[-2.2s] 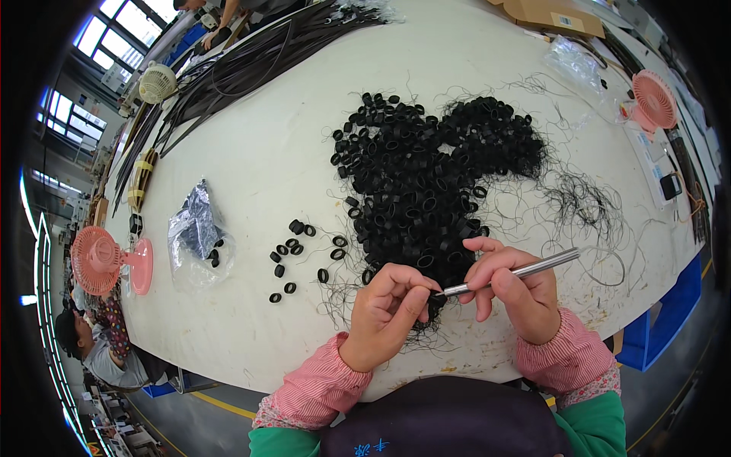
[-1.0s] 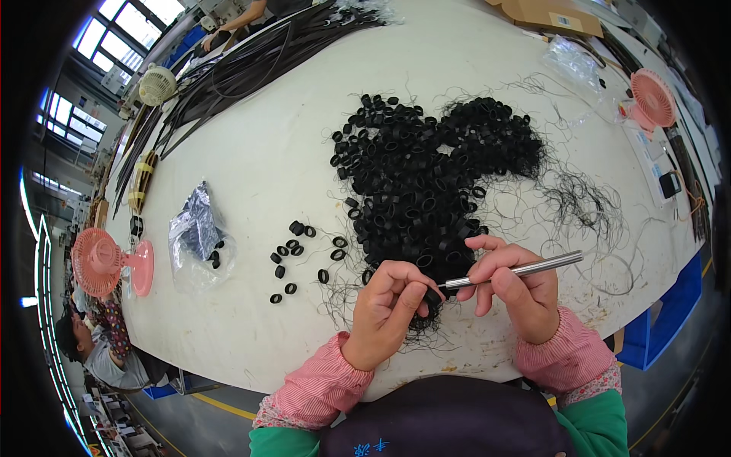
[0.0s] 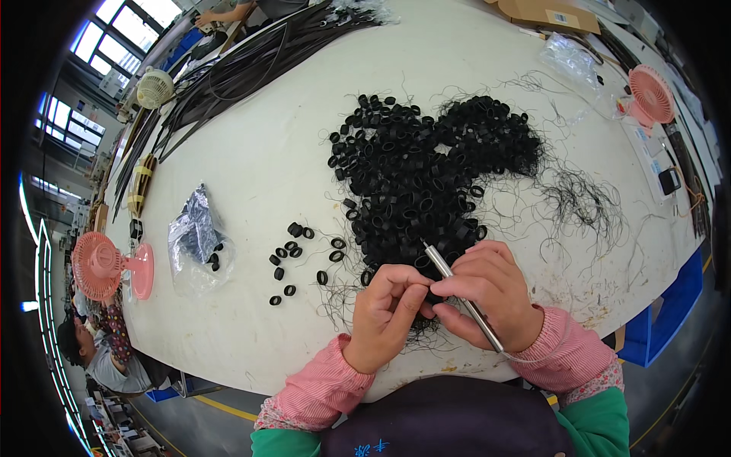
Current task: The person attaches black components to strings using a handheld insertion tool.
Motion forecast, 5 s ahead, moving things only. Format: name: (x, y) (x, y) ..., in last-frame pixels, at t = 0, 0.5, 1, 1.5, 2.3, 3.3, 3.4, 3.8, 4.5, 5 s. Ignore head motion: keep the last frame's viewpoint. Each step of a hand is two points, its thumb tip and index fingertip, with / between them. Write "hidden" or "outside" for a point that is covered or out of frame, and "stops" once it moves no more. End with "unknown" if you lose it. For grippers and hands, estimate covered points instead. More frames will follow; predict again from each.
silver pen-shaped tool: (463, 297) (484, 274) (480, 279) (513, 289) (499, 305) (474, 285) (475, 288) (488, 277) (495, 275) (479, 289)
small black loop: (433, 296) (444, 286) (439, 290) (427, 281) (426, 281) (439, 289) (438, 291) (404, 275) (348, 250) (348, 250)
small black loop: hidden hidden hidden hidden hidden hidden hidden hidden (421, 303) (444, 292)
left hand: (422, 288)/(423, 278) (437, 298)/(437, 280) (430, 294)/(432, 289) (421, 284)/(427, 281) (422, 285)/(427, 278) (432, 297)/(433, 286) (433, 301)/(430, 287) (363, 262)/(370, 247) (428, 316)/(415, 299) (430, 293)/(438, 275)
right hand: (448, 303)/(446, 283) (458, 296)/(459, 258) (456, 298)/(453, 262) (491, 292)/(478, 290) (473, 305)/(462, 301) (450, 299)/(450, 273) (451, 298)/(450, 275) (468, 279)/(463, 263) (475, 276)/(472, 261) (456, 297)/(455, 281)

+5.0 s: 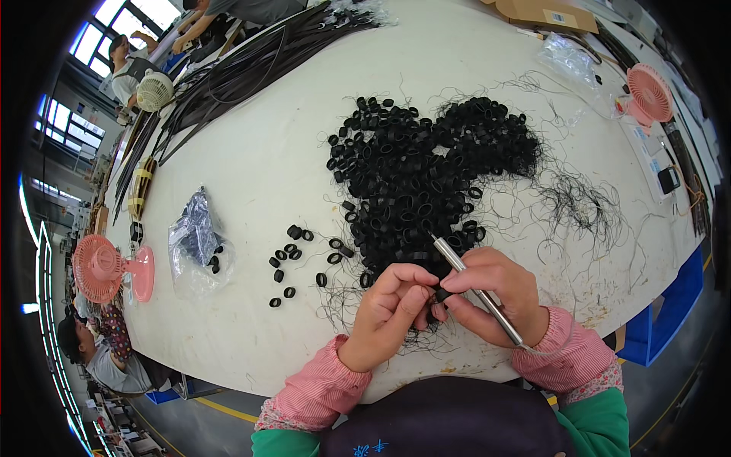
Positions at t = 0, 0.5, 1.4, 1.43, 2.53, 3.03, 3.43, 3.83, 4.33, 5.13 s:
silver pen-shaped tool: (477, 290) (479, 292) (508, 274) (509, 274) (497, 278) (500, 279) (502, 280) (476, 282) (480, 278) (481, 278)
small black loop: (442, 294) (445, 295) (433, 303) (433, 303) (427, 302) (427, 301) (426, 301) (448, 282) (441, 288) (436, 287)
left hand: (428, 294)/(437, 276) (432, 301)/(436, 286) (420, 293)/(422, 285) stops
right hand: (455, 298)/(453, 282) (457, 300)/(457, 285) (501, 277)/(477, 284) (500, 277)/(477, 285) (478, 285)/(466, 272) unknown

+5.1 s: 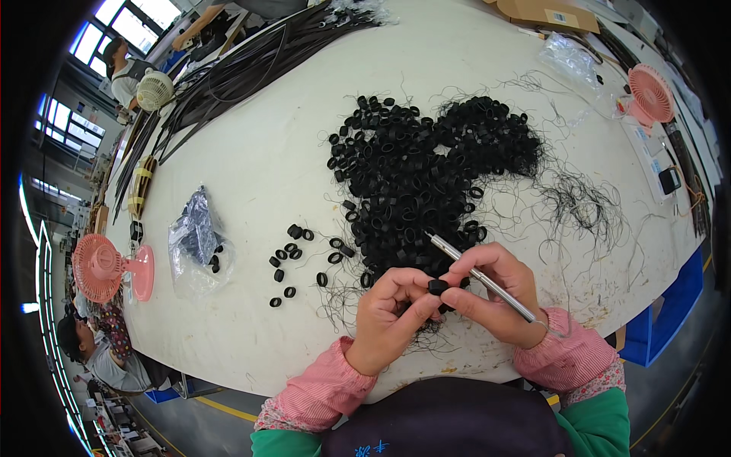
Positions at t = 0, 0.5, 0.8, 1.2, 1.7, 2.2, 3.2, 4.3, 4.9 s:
silver pen-shaped tool: (482, 278) (513, 269) (513, 276) (509, 281) (502, 300) (477, 279) (491, 273) (495, 303) (495, 280)
small black loop: (437, 287) (422, 278) (427, 281) (427, 282) (428, 283) (440, 291) hidden (314, 256) (314, 256)
left hand: (436, 298)/(432, 288) (421, 287)/(422, 281) (423, 288)/(424, 282) (425, 289)/(426, 285) (425, 291)/(426, 285) (431, 298)/(431, 290) (353, 261)/(355, 246) (453, 283)/(452, 288) (445, 291)/(445, 279)
right hand: (452, 298)/(457, 269) (496, 272)/(479, 266) (496, 280)/(479, 285) (494, 287)/(478, 284) (477, 306)/(468, 299) (452, 299)/(454, 270) (470, 279)/(468, 263) (465, 296)/(462, 278) (470, 287)/(469, 269)

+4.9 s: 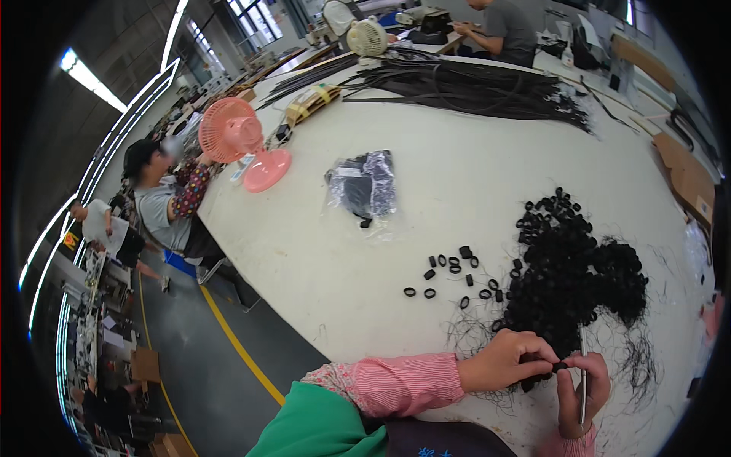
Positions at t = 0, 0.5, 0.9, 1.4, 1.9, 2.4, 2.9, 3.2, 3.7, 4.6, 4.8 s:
silver pen-shaped tool: (584, 379) (572, 382) (590, 376) (603, 378) (600, 377) (586, 374) (574, 374) (602, 375) (599, 375) (580, 371) (581, 369)
small black loop: (559, 367) (562, 368) (555, 365) (556, 368) (558, 368) (557, 368) (568, 363) (559, 368) (566, 364) (579, 358) (573, 360)
left hand: (548, 368)/(554, 360) (545, 366)/(549, 363) (543, 361)/(546, 358) (536, 360)/(540, 355) stops
right hand: (564, 376)/(577, 362) (553, 380)/(569, 370) (583, 382)/(586, 360) (603, 376)/(587, 375) (597, 375)/(581, 372) (567, 376)/(576, 362) (556, 377)/(571, 362) (601, 373)/(585, 371) (597, 372)/(580, 371) (557, 375)/(577, 356) (558, 375)/(577, 354)

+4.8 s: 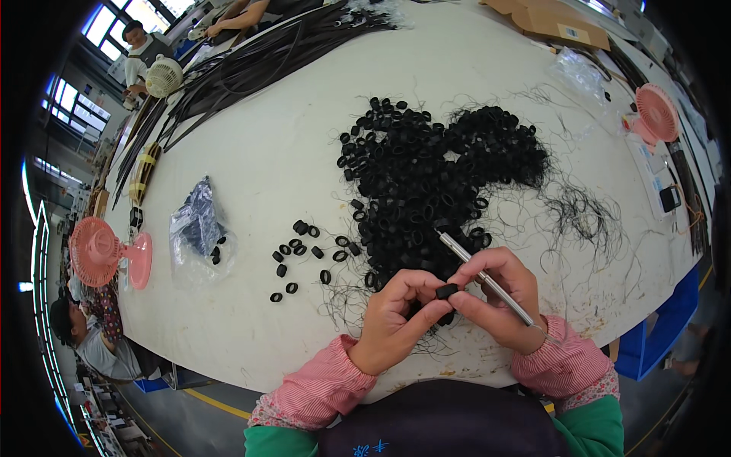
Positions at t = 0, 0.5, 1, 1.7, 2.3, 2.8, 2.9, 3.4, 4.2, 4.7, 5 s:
silver pen-shaped tool: (485, 279) (482, 280) (512, 286) (505, 299) (527, 283) (530, 273) (530, 273) (473, 290) (481, 287) (479, 289) (471, 295)
small black loop: (447, 291) (425, 280) (428, 280) (429, 282) (409, 276) (327, 242) stops
small black loop: hidden hidden hidden hidden hidden hidden hidden (439, 305) (449, 293) (447, 296) (441, 302)
left hand: (444, 305)/(441, 283) (423, 285)/(426, 281) (422, 282)/(426, 284) (423, 285)/(426, 283) (406, 278)/(403, 271) (431, 303)/(436, 288) (447, 320)/(450, 306) (448, 319)/(425, 309) (438, 295)/(435, 286) (436, 297)/(435, 287) (432, 297)/(432, 287)
right hand: (459, 300)/(467, 267) (469, 287)/(464, 268) (500, 290)/(485, 290) (486, 303)/(476, 299) (520, 285)/(501, 278) (521, 274)/(502, 267) (522, 273)/(503, 267) (457, 304)/(457, 285) (463, 297)/(462, 278) (457, 302)/(460, 281) (451, 308)/(453, 290)

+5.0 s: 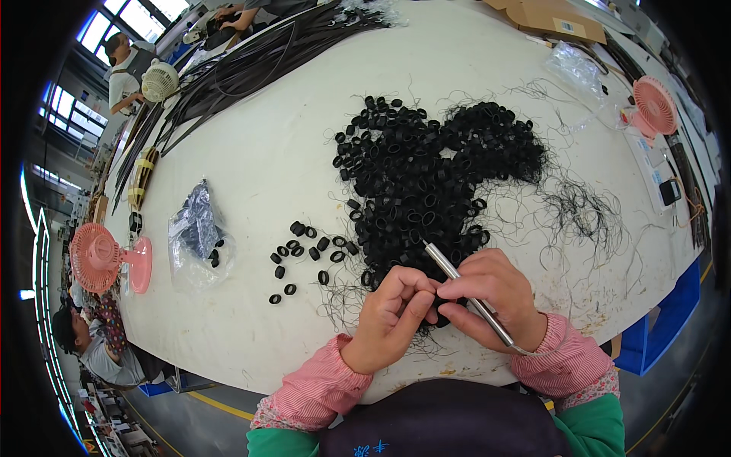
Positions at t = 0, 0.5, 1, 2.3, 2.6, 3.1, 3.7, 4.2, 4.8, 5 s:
silver pen-shaped tool: (468, 294) (468, 296) (507, 276) (483, 273) (510, 278) (503, 282) (499, 286) (488, 267) (478, 283) (484, 283)
small black loop: (439, 302) (436, 303) (432, 302) (425, 300) (425, 300) (426, 302) (426, 299) (452, 286) (441, 298) (434, 289)
left hand: (429, 296)/(430, 286) (424, 294)/(425, 286) (421, 294)/(422, 286) (417, 290)/(416, 282) (415, 289)/(414, 281) (416, 288)/(414, 281) (417, 288)/(415, 281) (439, 302)/(441, 294) (436, 308)/(433, 293) (427, 295)/(423, 283)
right hand: (449, 307)/(450, 290) (449, 314)/(448, 290) (508, 274)/(483, 286) (463, 300)/(456, 281) (509, 280)/(481, 283) (500, 285)/(475, 289) (472, 310)/(470, 288) (462, 298)/(466, 261) (454, 301)/(458, 278) (457, 298)/(461, 281)

